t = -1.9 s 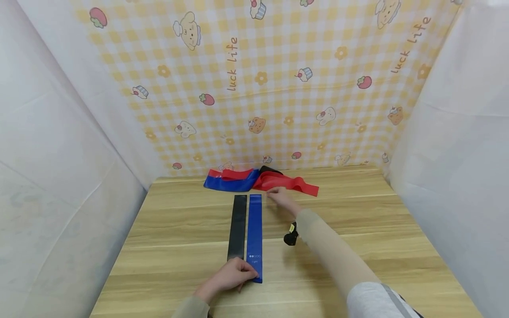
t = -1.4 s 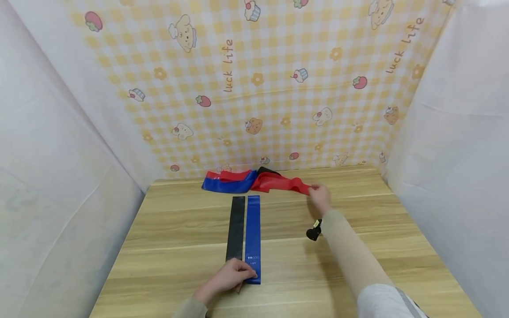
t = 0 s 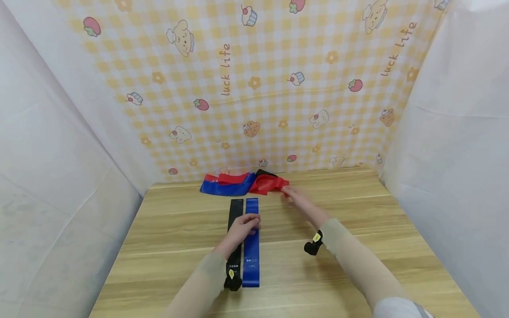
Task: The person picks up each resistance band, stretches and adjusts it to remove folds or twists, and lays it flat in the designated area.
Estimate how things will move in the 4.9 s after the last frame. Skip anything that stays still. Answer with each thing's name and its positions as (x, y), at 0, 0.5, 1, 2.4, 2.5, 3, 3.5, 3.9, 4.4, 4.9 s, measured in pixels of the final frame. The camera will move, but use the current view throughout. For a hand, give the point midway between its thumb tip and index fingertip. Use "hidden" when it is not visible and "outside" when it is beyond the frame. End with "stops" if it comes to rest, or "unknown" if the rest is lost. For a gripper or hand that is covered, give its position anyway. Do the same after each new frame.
red resistance band: (270, 183) (261, 189) (259, 194) (255, 202) (258, 202) (265, 212) (264, 228) (265, 234) (260, 232) (258, 235)
left hand: (256, 219) (253, 210) (250, 209) (236, 215) (237, 217) (229, 226) (224, 231) (219, 230) (214, 221) (216, 212)
right hand: (281, 190) (253, 209) (249, 216) (270, 177) (273, 177) (295, 196) (297, 217) (297, 227) (294, 240) (288, 250)

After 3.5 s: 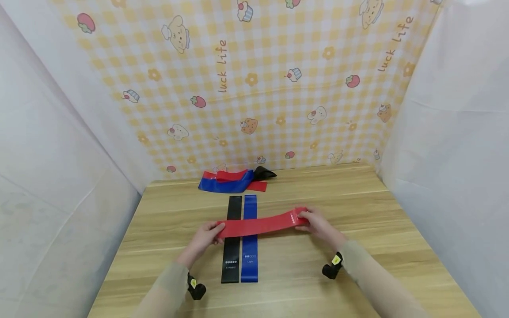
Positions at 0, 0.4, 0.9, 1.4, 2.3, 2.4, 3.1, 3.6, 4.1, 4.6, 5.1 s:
red resistance band: (262, 225) (263, 231) (258, 228) (256, 232) (257, 235) (257, 235) (261, 233) (265, 233) stops
left hand: (222, 228) (218, 227) (212, 218) (214, 210) (226, 197) (228, 197) (241, 191) (249, 190) (257, 191) (259, 193) (259, 195)
right hand: (295, 213) (295, 224) (292, 236) (286, 246) (279, 268) (279, 270) (275, 276) (273, 276) stops

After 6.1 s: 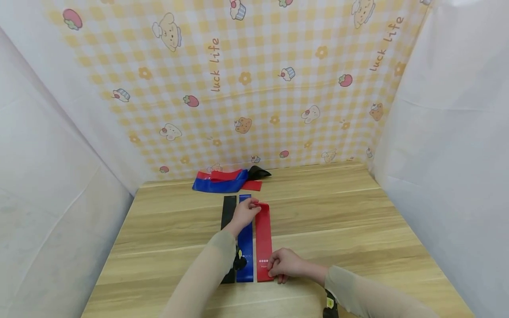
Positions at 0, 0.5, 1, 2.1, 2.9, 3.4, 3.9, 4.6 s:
blue resistance band: (221, 186) (221, 186) (221, 186) (221, 186) (220, 186) (215, 183) (209, 183) (204, 178)
left hand: (257, 205) (258, 207) (260, 212) (235, 210) (232, 210) (227, 198) (211, 192) (201, 174)
right hand: (266, 276) (266, 278) (265, 260) (245, 197) (234, 190) (223, 177) (213, 169) (214, 183)

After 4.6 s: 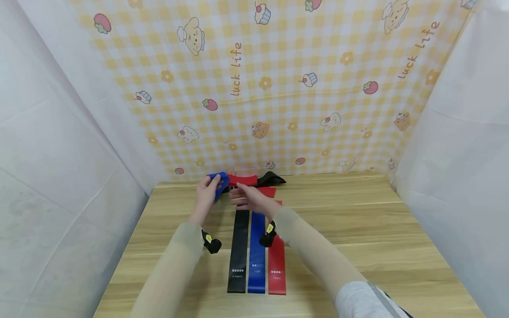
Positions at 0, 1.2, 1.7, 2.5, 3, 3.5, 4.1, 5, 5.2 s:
blue resistance band: (221, 183) (238, 201) (256, 222) (257, 220) (250, 216) (251, 212) (246, 218) (249, 240) (251, 244)
left hand: (217, 178) (233, 189) (246, 201) (250, 198) (245, 191) (246, 188) (223, 183) (203, 217) (207, 222)
right hand: (229, 188) (250, 189) (264, 218) (262, 237) (255, 239) (250, 236) (266, 258) (282, 260) (283, 260)

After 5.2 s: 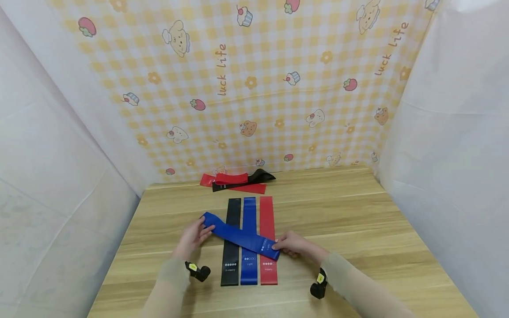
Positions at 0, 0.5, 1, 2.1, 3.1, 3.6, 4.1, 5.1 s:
blue resistance band: (241, 238) (239, 240) (239, 240) (239, 240) (240, 237) (249, 234) (253, 238) (260, 236)
left hand: (198, 220) (200, 231) (196, 238) (192, 232) (197, 223) (204, 219) (210, 218) (226, 210)
right hand: (273, 252) (274, 253) (274, 252) (277, 251) (277, 245) (286, 244) (288, 254) (291, 270)

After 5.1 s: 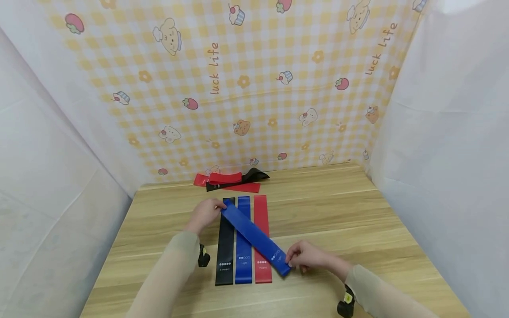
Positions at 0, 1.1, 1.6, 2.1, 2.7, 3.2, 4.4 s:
blue resistance band: (254, 235) (262, 230) (268, 228) (273, 228) (277, 229) (279, 231) (281, 237)
left hand: (220, 210) (236, 197) (247, 193) (257, 193) (265, 195) (269, 198) (272, 210)
right hand: (286, 267) (284, 273) (284, 272) (283, 276) (284, 279) stops

